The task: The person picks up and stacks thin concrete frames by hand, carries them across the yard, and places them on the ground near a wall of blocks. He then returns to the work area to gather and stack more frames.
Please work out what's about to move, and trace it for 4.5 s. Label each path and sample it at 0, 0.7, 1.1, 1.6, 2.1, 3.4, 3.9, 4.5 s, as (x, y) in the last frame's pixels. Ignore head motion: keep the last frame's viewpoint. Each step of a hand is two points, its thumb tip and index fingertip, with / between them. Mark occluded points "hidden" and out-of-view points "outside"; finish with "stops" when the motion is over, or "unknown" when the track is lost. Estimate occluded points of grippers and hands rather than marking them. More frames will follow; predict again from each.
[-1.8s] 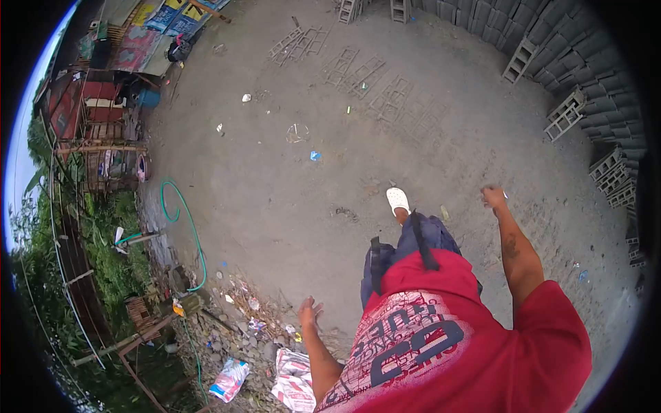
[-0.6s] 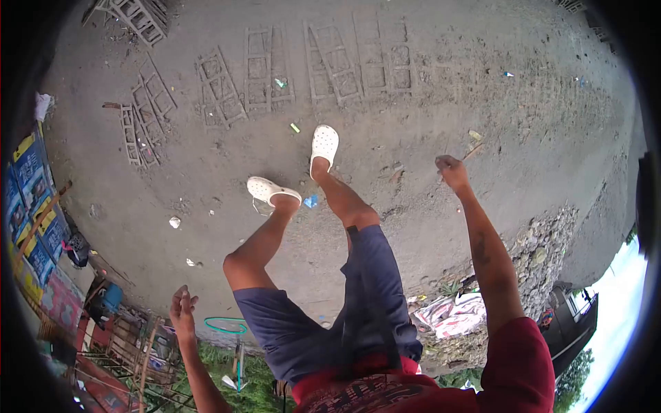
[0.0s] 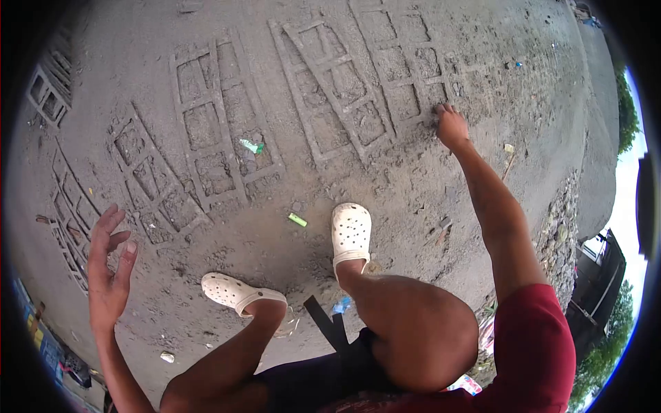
bunch of thin concrete frames: (72, 248) (72, 248) (72, 248) (72, 248) (72, 248) (79, 261) (82, 267) (86, 324)
second bunch of thin concrete frames: (367, 77) (374, 73) (368, 76) (358, 78) (348, 69) (351, 78) (352, 85) (360, 58)
left hand: (128, 247)/(118, 214) (126, 308)/(118, 294) (138, 306)/(130, 293) (151, 306)/(144, 294) (174, 298)/(170, 285) (101, 294)/(95, 295) (110, 293)/(105, 296) (69, 365)/(76, 347)
right hand: (442, 124)/(439, 109) (418, 129)/(414, 120) (394, 151)/(391, 134) (346, 171)/(347, 154) (335, 172)/(338, 157) (344, 173)/(345, 144) (354, 183)/(346, 162) (332, 162)/(347, 126)

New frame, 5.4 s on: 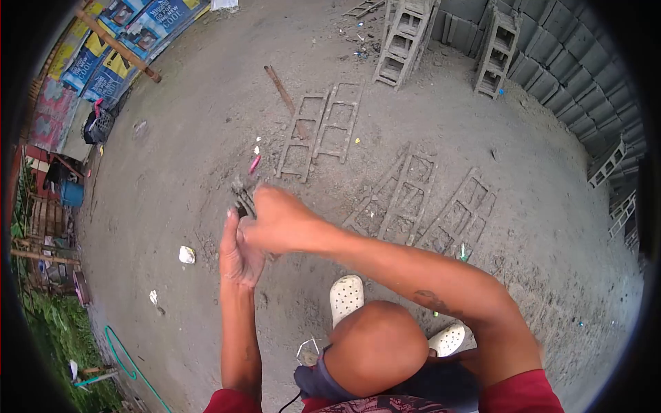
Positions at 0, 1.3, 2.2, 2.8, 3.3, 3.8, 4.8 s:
bunch of thin concrete frames: (244, 201) (245, 175) (315, 220) (305, 222) (312, 222) (297, 222) (302, 215)
second bunch of thin concrete frames: (246, 201) (249, 223) (277, 237) (271, 238) (273, 239) (267, 239) (266, 239)
thin ladder-shaped concrete frame: (339, 122) (330, 119) (391, 194) (381, 190) (372, 193) stops
thin ladder-shaped concrete frame: (302, 136) (302, 136) (362, 203) (348, 192) stops
thin ladder-shaped concrete frame: (454, 212) (454, 212) (454, 212) (454, 212) (454, 212) (435, 200) (382, 198)
left hand: (229, 213)/(253, 203) (211, 231)/(217, 225) (225, 222)/(232, 221) (221, 226)/(228, 225) (220, 228)/(229, 227) (221, 228)/(226, 226) (216, 232)/(225, 230)
right hand: (250, 225)/(266, 210) (311, 143)/(313, 142) (397, 249)/(397, 245) (380, 242)/(379, 237) (412, 251)/(414, 240) (396, 218)/(401, 209) (439, 250)/(444, 248)

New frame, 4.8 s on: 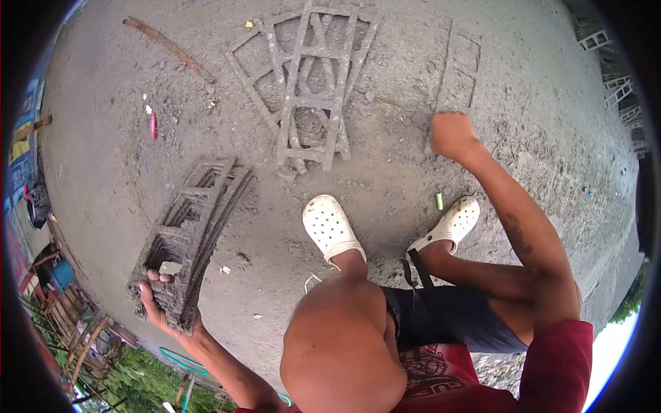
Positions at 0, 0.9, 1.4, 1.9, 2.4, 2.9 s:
bunch of thin concrete frames: (189, 240) (182, 246) (179, 252) (180, 249) stops
second bunch of thin concrete frames: (193, 242) (186, 248) stops
thin ladder-shaped concrete frame: (458, 78) (444, 70) (314, 75) (323, 77) (325, 82) (332, 78)
right hand: (430, 136)/(435, 131) (419, 107)/(427, 101) (299, 157)/(304, 138) (314, 155)/(313, 140) (328, 160)/(326, 143) (340, 167)/(338, 148)

